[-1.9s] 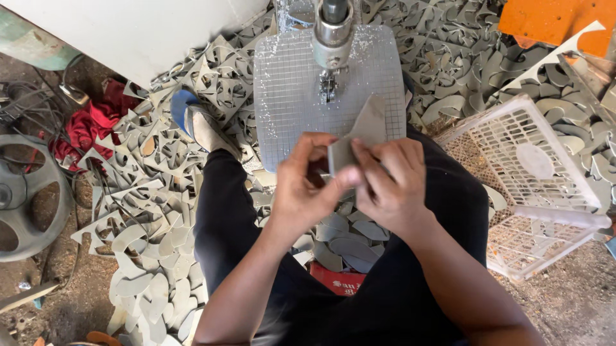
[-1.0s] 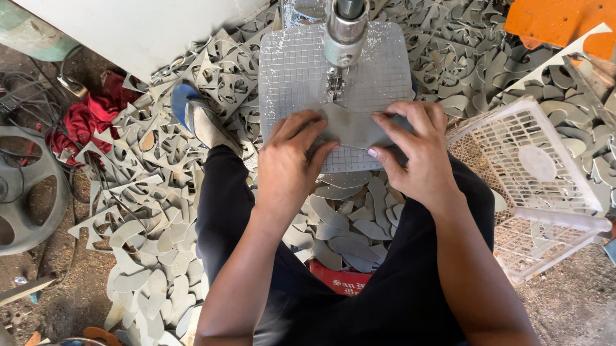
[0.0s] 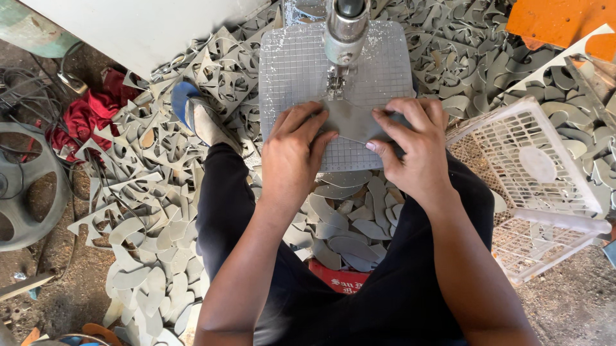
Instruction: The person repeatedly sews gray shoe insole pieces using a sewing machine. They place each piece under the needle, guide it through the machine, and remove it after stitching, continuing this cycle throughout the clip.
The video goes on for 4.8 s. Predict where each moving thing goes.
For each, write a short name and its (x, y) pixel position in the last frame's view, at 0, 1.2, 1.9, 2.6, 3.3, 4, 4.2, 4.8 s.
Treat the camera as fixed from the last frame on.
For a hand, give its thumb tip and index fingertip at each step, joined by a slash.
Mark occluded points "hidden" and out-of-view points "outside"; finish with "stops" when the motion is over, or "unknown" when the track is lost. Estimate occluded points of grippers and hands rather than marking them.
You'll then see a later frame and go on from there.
gray curved insole piece: (352, 121) (347, 117) (347, 115) (351, 117) (350, 113) stops
left hand: (334, 136)/(324, 113) (328, 126)/(323, 102) (334, 124)/(323, 95) (345, 131)/(322, 82) (340, 124)/(327, 80) (337, 115)/(314, 76) (338, 112)/(315, 80) (343, 124)/(316, 78)
right hand: (370, 144)/(376, 115) (357, 142)/(369, 128) (350, 140)/(365, 127) (361, 146)/(378, 114) (355, 142)/(377, 124) (349, 139)/(373, 123) (348, 136)/(373, 123) (361, 155)/(371, 125)

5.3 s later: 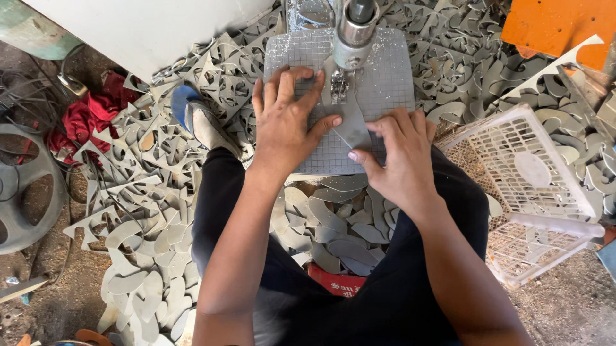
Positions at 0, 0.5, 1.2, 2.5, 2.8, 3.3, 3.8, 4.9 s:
gray curved insole piece: (349, 114) (346, 115) (343, 118) (344, 102) (342, 99) (342, 91) (342, 87) (338, 75)
left hand: (340, 125)/(322, 77) (337, 117)/(331, 69) (336, 119)/(323, 93) (333, 129)/(320, 86) (327, 125)/(317, 88) (321, 119)/(312, 91) (318, 108)/(306, 86) (320, 88)/(303, 65)
right hand: (353, 157)/(369, 130) (341, 152)/(359, 136) (328, 151)/(352, 137) (367, 123)/(369, 93) (367, 126)/(368, 96) (366, 131)/(368, 103) (366, 137)/(367, 109) (361, 136)/(366, 109)

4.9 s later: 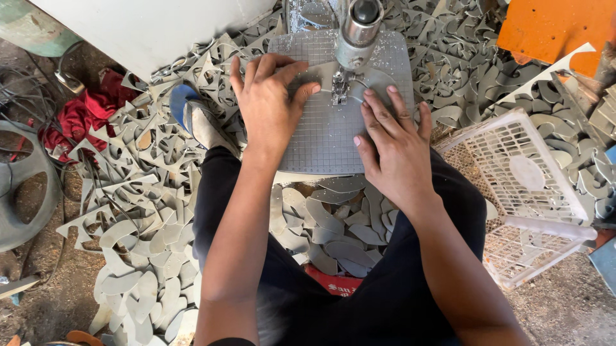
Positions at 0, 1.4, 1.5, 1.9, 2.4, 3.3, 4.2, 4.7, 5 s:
gray curved insole piece: (339, 76) (459, 150) (530, 164) (497, 204) hidden hidden hidden hidden hidden
gray curved insole piece: hidden hidden hidden hidden hidden (356, 156) (352, 129) (350, 115) (350, 113)
left hand: (320, 89)/(304, 66) (341, 168)/(342, 138) (344, 190)/(354, 154) (352, 226)/(355, 223) (347, 222)/(352, 204) (327, 142)/(320, 133) (321, 153)/(314, 139) (323, 134)/(312, 126) (324, 133)/(313, 124)
right hand: (361, 137)/(366, 110) (484, 176)/(492, 165) (560, 191)/(573, 179) (413, 131)/(434, 98) (386, 119)/(396, 91) (391, 157)/(388, 149) (376, 150)/(382, 135) (371, 129)/(378, 121) (370, 126)/(377, 118)

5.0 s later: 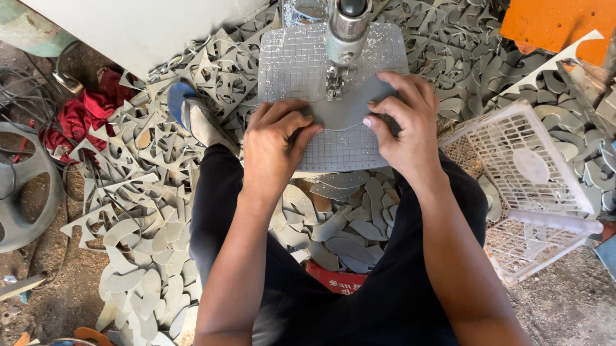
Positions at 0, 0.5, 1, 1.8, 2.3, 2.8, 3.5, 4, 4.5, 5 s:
left hand: (320, 129)/(308, 121) (321, 126)/(308, 119) (319, 123)/(307, 115) (308, 108)/(303, 94) (307, 100)/(297, 79) (355, 124)/(295, 75) (347, 122)/(300, 61) (340, 126)/(316, 53) (336, 123)/(322, 48) (331, 118)/(318, 77)
right hand: (367, 121)/(374, 113) (367, 119)/(373, 109) (367, 119)/(374, 109) (367, 123)/(368, 113) (358, 128)/(372, 94) (357, 127)/(372, 96) (357, 137)/(377, 104) (348, 140)/(375, 116) (353, 145)/(372, 119) (343, 146)/(368, 121)

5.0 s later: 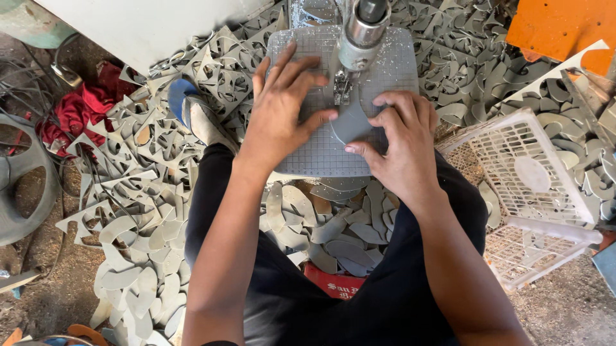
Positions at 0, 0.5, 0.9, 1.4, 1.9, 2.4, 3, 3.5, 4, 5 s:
gray curved insole piece: (347, 104) (346, 102) (346, 100) (345, 95) (346, 92) (345, 89) (347, 84) (348, 80) (348, 77) (346, 70)
left hand: (336, 122)/(324, 80) (339, 139)/(327, 79) (330, 132)/(332, 75) (328, 121)/(333, 75) (326, 115)/(332, 77) (330, 112)/(326, 84) (334, 125)/(328, 84) (334, 120)/(325, 81) (335, 116)/(323, 80) (332, 107)/(323, 72)
right hand: (347, 151)/(373, 126) (338, 151)/(370, 81) (331, 147)/(369, 82) (324, 138)/(370, 82) (317, 131)/(370, 81) (345, 134)/(375, 83) (361, 123)/(369, 87) (362, 122)/(371, 84) stops

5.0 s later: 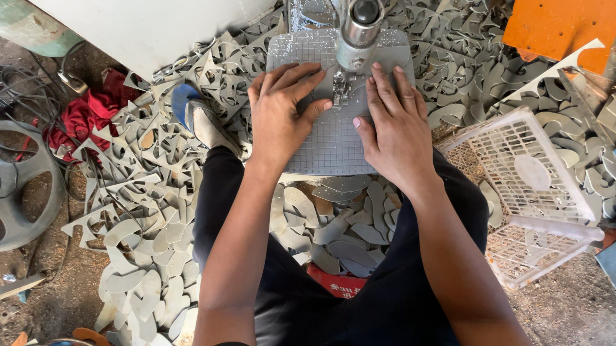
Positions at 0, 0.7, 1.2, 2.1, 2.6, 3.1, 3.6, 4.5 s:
gray curved insole piece: (345, 71) (345, 63) (340, 53) (279, 67) (395, 129) hidden hidden hidden
left hand: (332, 107)/(322, 74) (331, 101)/(327, 73) (329, 86)/(322, 64) (290, 92)/(254, 66) (369, 177)/(372, 154) (384, 288)/(392, 270) (344, 208)/(341, 192) (364, 201)/(366, 195)
right hand: (360, 120)/(373, 83) (360, 116)/(372, 81) (362, 111)/(367, 76) (415, 105)/(425, 86) (324, 174)/(331, 153) (330, 161)/(325, 153) (329, 160)/(327, 154) (401, 154)/(387, 141)

